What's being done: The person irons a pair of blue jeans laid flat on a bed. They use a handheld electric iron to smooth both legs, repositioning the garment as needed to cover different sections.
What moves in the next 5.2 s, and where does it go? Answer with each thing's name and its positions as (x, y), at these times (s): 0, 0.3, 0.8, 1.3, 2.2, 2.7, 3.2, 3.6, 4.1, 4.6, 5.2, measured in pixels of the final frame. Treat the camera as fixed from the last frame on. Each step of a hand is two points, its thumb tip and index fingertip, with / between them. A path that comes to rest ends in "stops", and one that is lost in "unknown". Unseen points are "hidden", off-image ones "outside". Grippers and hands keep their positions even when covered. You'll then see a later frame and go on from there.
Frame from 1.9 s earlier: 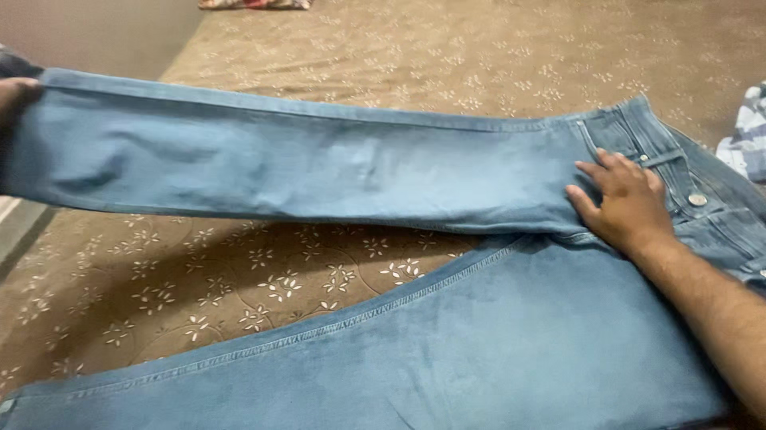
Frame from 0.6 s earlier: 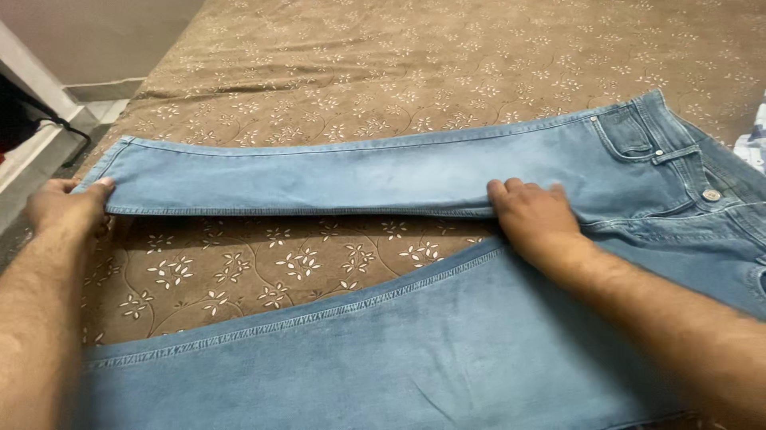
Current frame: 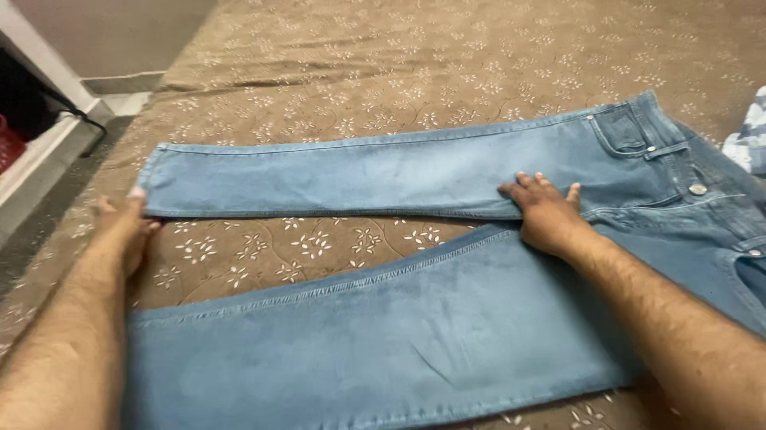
blue jeans: (485, 257) (470, 264) stops
left hand: (137, 196)/(98, 209) (271, 252)/(235, 223) (458, 347)/(442, 295) (295, 331)/(256, 296) (345, 330)/(299, 294) (497, 356)/(462, 300) (680, 387)/(631, 316) (750, 404)/(696, 327) (743, 411)/(695, 332) (742, 413)/(700, 338) (483, 325)/(462, 278)
right hand: (535, 221)/(506, 188) (536, 251)/(533, 213) (654, 381)/(631, 318) (664, 350)/(628, 307) (644, 302)/(683, 267) (646, 377)/(660, 320) outside outside outside outside (630, 345)/(627, 332)

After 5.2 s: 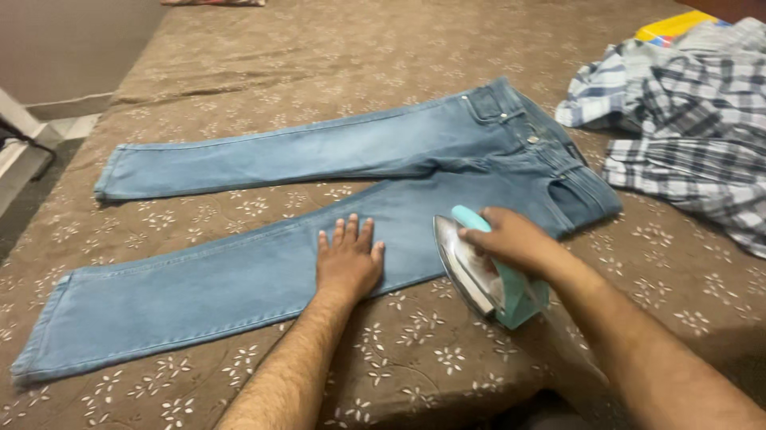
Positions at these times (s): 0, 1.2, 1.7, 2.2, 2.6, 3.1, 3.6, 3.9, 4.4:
teal and white electric iron: (488, 270) (433, 231) (429, 237) (426, 248) (414, 240) (401, 256) (394, 262) (379, 238) (373, 245)
left hand: (381, 246)/(367, 219) (346, 254)/(323, 223) (335, 249)/(316, 224) stops
right hand: (462, 234)/(469, 233) (421, 189)/(424, 201) (416, 197)/(421, 209) (411, 207)/(415, 219) (399, 199)/(403, 211) (389, 214)/(391, 227) (382, 222)/(387, 236) (363, 197)/(369, 212) (357, 205)/(362, 218)

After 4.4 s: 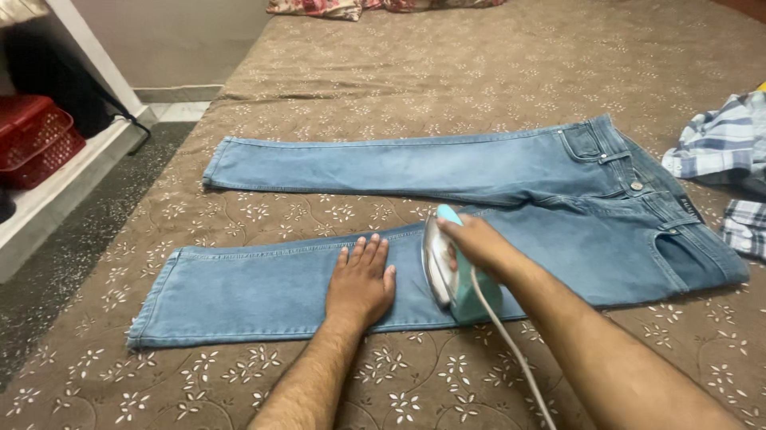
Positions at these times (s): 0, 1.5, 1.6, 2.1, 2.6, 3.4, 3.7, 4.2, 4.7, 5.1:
teal and white electric iron: (458, 268) (446, 292) (435, 274) (424, 264) (418, 262) (412, 268) (420, 298) (411, 286) (405, 278) (412, 281)
left hand: (392, 270)/(383, 240) (383, 265)/(372, 236) (381, 266)/(371, 238) (378, 263)/(368, 237) (376, 262)/(367, 237) (368, 262)/(362, 238) (361, 265)/(360, 237) (356, 265)/(352, 230) (357, 257)/(347, 224) (364, 256)/(353, 230)
right hand: (441, 223)/(443, 237) (429, 247)/(429, 260) (417, 229)/(423, 248) (403, 220)/(407, 238) (398, 215)/(399, 232) (393, 225)/(394, 242) (399, 254)/(399, 264) (387, 242)/(391, 258) (383, 234)/(391, 251) (393, 239)/(400, 252)

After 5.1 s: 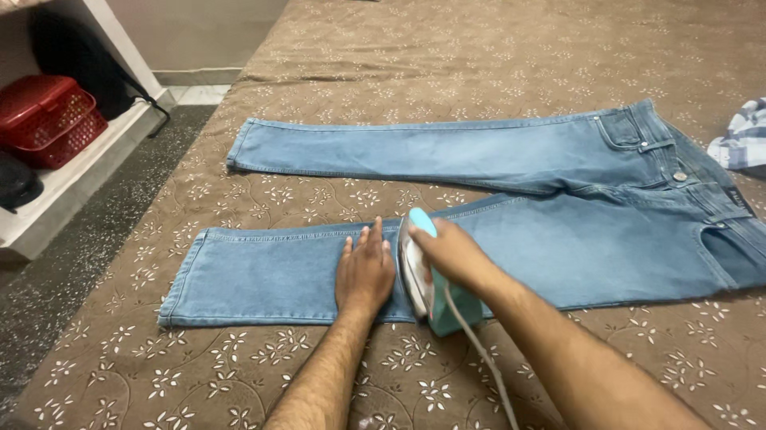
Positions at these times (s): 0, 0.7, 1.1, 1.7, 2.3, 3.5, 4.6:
teal and white electric iron: (434, 274) (512, 282) (514, 256) (545, 278) (560, 238) (594, 262) (605, 238)
left hand: (386, 246)/(375, 219) (449, 257)/(431, 225) (451, 257)/(435, 227) (472, 250)/(455, 220) (474, 253)/(456, 221) (467, 253)/(444, 223) (465, 255)/(443, 223)
right hand: (416, 231)/(422, 244) (492, 234)/(496, 250) (493, 211)/(500, 230) (526, 232)/(530, 246) (545, 196)/(548, 216) (579, 216)/(581, 234) (593, 194)/(596, 210)

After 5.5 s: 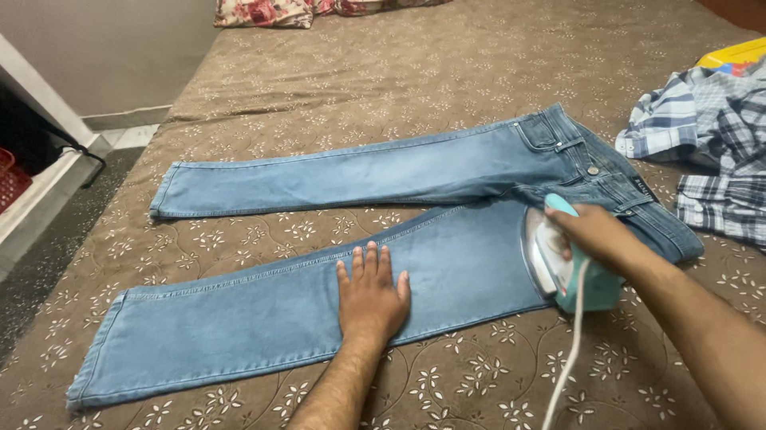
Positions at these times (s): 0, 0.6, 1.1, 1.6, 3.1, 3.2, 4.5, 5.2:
teal and white electric iron: (567, 256) (577, 243) (572, 247) (592, 270) (605, 241) (615, 251) (617, 253) (612, 248)
left hand: (405, 275)/(382, 245) (402, 275)/(380, 246) (487, 257)/(468, 230) (512, 252)/(494, 221) (507, 269)/(489, 234) stops
right hand: (550, 213)/(552, 231) (556, 200)/(562, 216) (560, 207)/(562, 222) (569, 224)/(573, 237) (592, 201)/(596, 217) (601, 212)/(604, 228) (600, 211)/(609, 237) (597, 208)/(603, 230)

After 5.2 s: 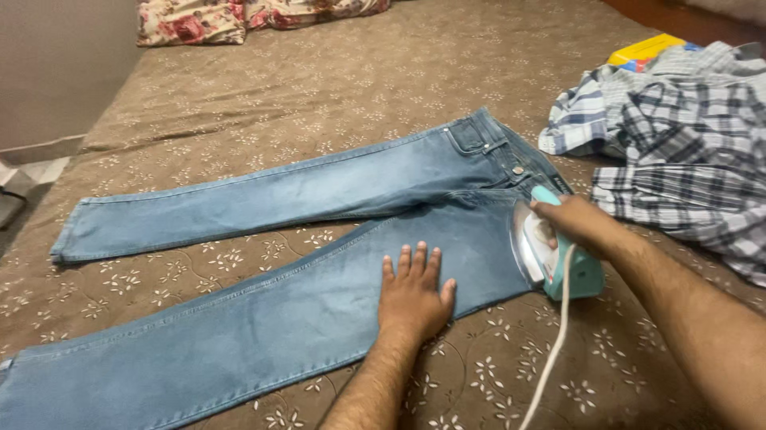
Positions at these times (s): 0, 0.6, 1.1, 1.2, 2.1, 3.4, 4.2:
teal and white electric iron: (554, 246) (547, 228) (571, 260) (563, 245) (473, 278) (460, 277) (443, 276)
left hand: (452, 283)/(433, 247) (456, 283)/(437, 247) (457, 280)/(438, 246) (457, 282)/(438, 246) (361, 288)/(351, 258) (354, 291)/(344, 263) (351, 291)/(340, 263)
right hand: (537, 208)/(544, 229) (528, 198)/(532, 206) (559, 234)/(558, 239) (551, 221)/(549, 226) (490, 232)/(481, 241) (482, 237)/(468, 243) (458, 228)/(449, 240)

